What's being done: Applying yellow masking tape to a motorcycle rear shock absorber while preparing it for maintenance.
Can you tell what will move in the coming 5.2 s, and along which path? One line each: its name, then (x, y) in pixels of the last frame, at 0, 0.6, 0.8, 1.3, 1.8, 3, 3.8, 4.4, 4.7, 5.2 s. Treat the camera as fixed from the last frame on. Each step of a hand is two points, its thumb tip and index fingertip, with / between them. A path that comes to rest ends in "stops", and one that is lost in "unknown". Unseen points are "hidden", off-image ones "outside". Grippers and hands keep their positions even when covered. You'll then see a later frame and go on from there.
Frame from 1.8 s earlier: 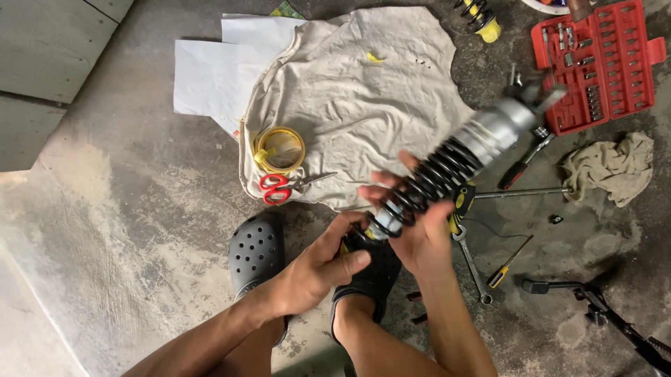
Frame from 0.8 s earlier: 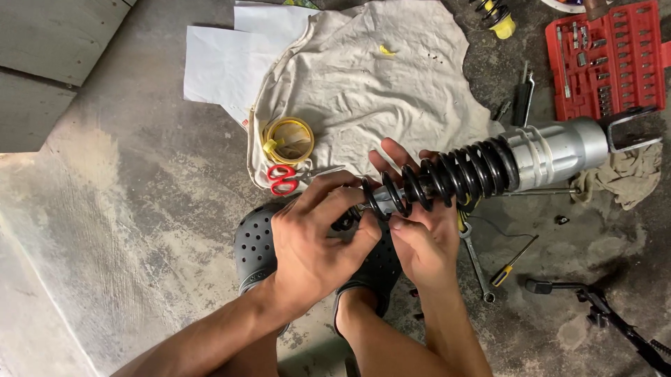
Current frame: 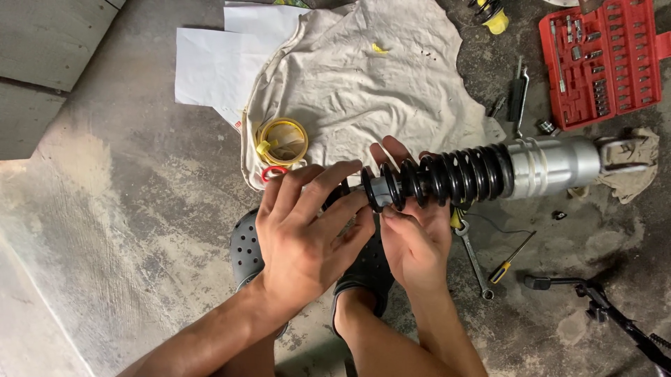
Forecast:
silver shock absorber with black spring: (467, 176) (470, 170) (466, 170) (458, 166) (453, 173) (440, 151) (463, 169) (458, 163) (456, 161) (464, 164)
left hand: (364, 209)/(365, 191) (365, 209)/(364, 193) (366, 208)/(365, 195) (365, 211)/(364, 194) (352, 215)/(344, 194) (355, 228)/(346, 197) (369, 233)/(367, 208) (354, 225)/(358, 209) (355, 223)/(366, 203) (323, 237)/(342, 185)
right hand: (389, 217)/(423, 150) (384, 208)/(425, 149) (381, 203)/(419, 150) (384, 196)/(411, 156) (370, 212)/(409, 154) (377, 212)/(380, 222) (380, 216)/(372, 193) (376, 215)/(367, 199) (377, 211)/(367, 206) (376, 220)/(379, 215)

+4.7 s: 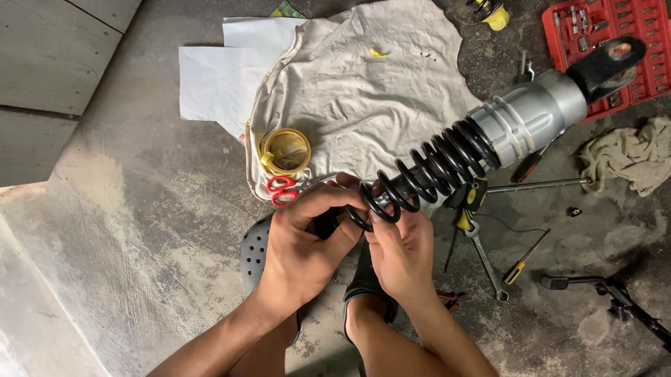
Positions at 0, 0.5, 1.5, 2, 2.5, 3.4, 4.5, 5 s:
silver shock absorber with black spring: (451, 159) (459, 162) (447, 153) (415, 151) (367, 139) (346, 154) (342, 152) (347, 164)
strip of yellow masking tape: (266, 159) (266, 159) (266, 159) (266, 159) (270, 147) (271, 150) (269, 138) (238, 235)
left hand: (352, 225)/(362, 205) (317, 239)/(335, 187) (351, 218)/(348, 201) (305, 218)/(305, 205) (279, 144)/(266, 148) (275, 145)/(267, 145) (272, 128)/(275, 125) (290, 228)/(291, 210)
right hand: (376, 212)/(366, 207) (376, 221)/(378, 216) (370, 203)/(370, 205) (391, 189)/(386, 184) (375, 173)/(374, 173) (360, 186)/(364, 188) (356, 187)/(360, 187) (364, 217)/(350, 203)

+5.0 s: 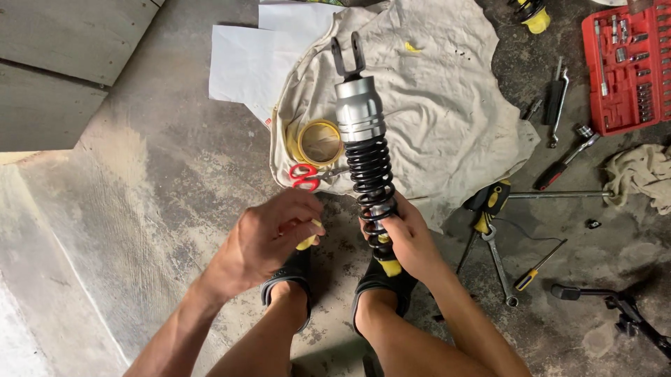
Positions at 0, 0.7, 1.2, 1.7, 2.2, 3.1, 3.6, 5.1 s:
silver shock absorber with black spring: (369, 162) (375, 177) (366, 181) (358, 178) (354, 177) (328, 196) (329, 191) (334, 182)
strip of yellow masking tape: (309, 237) (308, 250) (310, 247) hidden hidden (279, 239) hidden (268, 253)
left hand: (312, 224)/(314, 205) (337, 244)/(328, 199) (345, 244)/(295, 150) (341, 245)/(290, 153) (335, 243)/(295, 157) (314, 234)/(251, 164) (314, 244)/(309, 199) (294, 266)/(330, 239)
right hand: (382, 218)/(368, 202) (389, 243)/(365, 229) (382, 248)/(359, 229) (380, 243)/(349, 234) (371, 236)/(343, 229) (341, 243)/(330, 232) (346, 241)/(330, 240) (353, 245)/(332, 236)

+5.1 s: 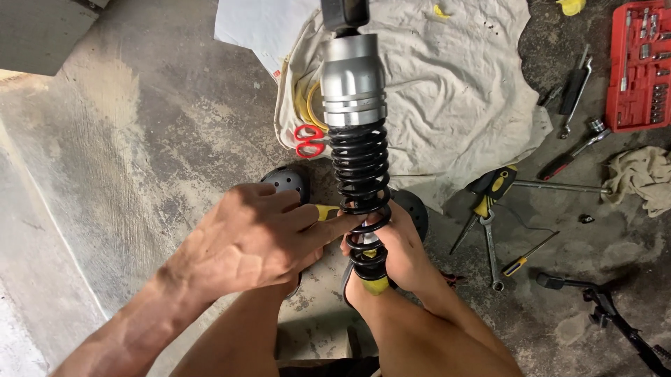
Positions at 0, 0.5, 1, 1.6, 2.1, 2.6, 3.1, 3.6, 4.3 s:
silver shock absorber with black spring: (360, 155) (367, 146) (341, 149) (334, 135) (348, 161) (369, 201) (372, 230) (353, 254) (419, 227)
strip of yellow masking tape: (327, 213) (348, 218) (349, 242) (354, 233) (343, 255) (317, 265) (328, 266) (318, 244) (388, 203)
left hand: (319, 236)/(367, 211) (282, 176)/(297, 165) (350, 167)/(339, 156) (347, 132)/(340, 123) (362, 144)/(356, 150) (379, 161)/(385, 154) (379, 170)/(391, 169) (363, 216)/(389, 213) (386, 267)/(402, 185)
right hand: (373, 222)/(350, 211) (396, 214)/(354, 212) (395, 204)/(345, 193) (370, 277)/(391, 221) (424, 281)/(418, 214) (360, 273)/(377, 265) (362, 278)/(377, 269) (366, 297)/(370, 262) (467, 235)/(405, 195)

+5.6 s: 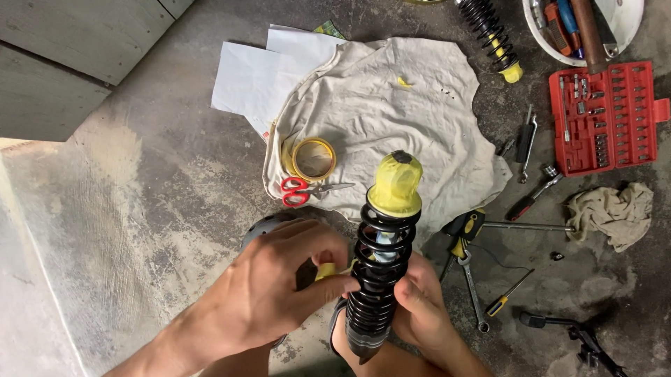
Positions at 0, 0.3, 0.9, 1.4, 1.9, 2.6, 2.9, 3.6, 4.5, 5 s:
silver shock absorber with black spring: (380, 267) (385, 268) (385, 264) (383, 264) (384, 243) (385, 222) (386, 226) (388, 258) (384, 281) (374, 280)
strip of yellow masking tape: (329, 271) (330, 268) (343, 259) (333, 258) (348, 247) (368, 232) (372, 230) (371, 246) (374, 253) (385, 249)
left hand: (353, 291)/(331, 269) (360, 314)/(339, 269) (353, 286)/(350, 263) (349, 272)/(344, 265) (356, 270)/(351, 264) (357, 251)/(360, 243) (368, 249)/(355, 252) (376, 221)/(390, 213) (359, 220)/(373, 196) (328, 294)/(363, 266)
right hand: (407, 282)/(373, 252) (419, 277)/(369, 244) (415, 271)/(373, 242) (408, 270)/(372, 243) (382, 263)/(384, 229) (366, 244)/(400, 214) (371, 240)/(404, 212) (356, 265)/(354, 238) (366, 282)/(352, 271) (391, 270)/(364, 253)

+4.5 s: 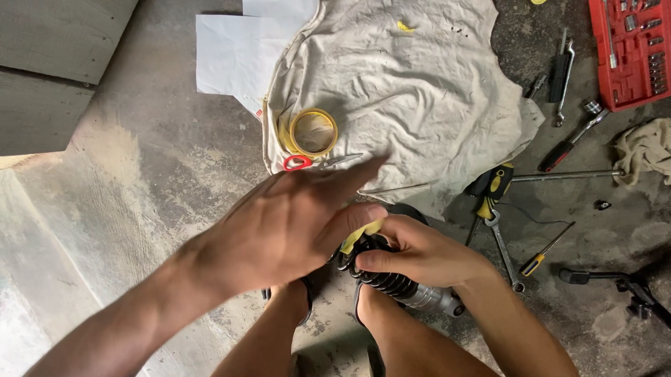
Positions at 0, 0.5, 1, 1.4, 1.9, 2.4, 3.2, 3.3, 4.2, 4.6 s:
silver shock absorber with black spring: (375, 262) (372, 258) (381, 247) (380, 243) (369, 262) (369, 261) (374, 280) (376, 277) (370, 291) (364, 292)
strip of yellow masking tape: (362, 232) (375, 225) (369, 193) (357, 192) (344, 230) (344, 267) (349, 253) (350, 248) (346, 288) (346, 292)
left hand: (333, 201)/(343, 173) (310, 285)/(343, 253) (305, 217)/(362, 203) (316, 197)/(353, 200) (310, 241)/(339, 238) (325, 276)/(341, 263) (329, 290)/(353, 260) (332, 299)/(354, 264) (354, 325)/(349, 294) (329, 285)/(314, 300)
right hand: (361, 262)/(349, 249) (387, 246)/(360, 229) (374, 213)/(361, 222) (380, 204)/(355, 202) (370, 245)/(351, 229) (372, 276)/(363, 233) (359, 310)/(359, 262) (362, 307)/(361, 260) (374, 311)/(372, 278) (376, 305)/(370, 276)

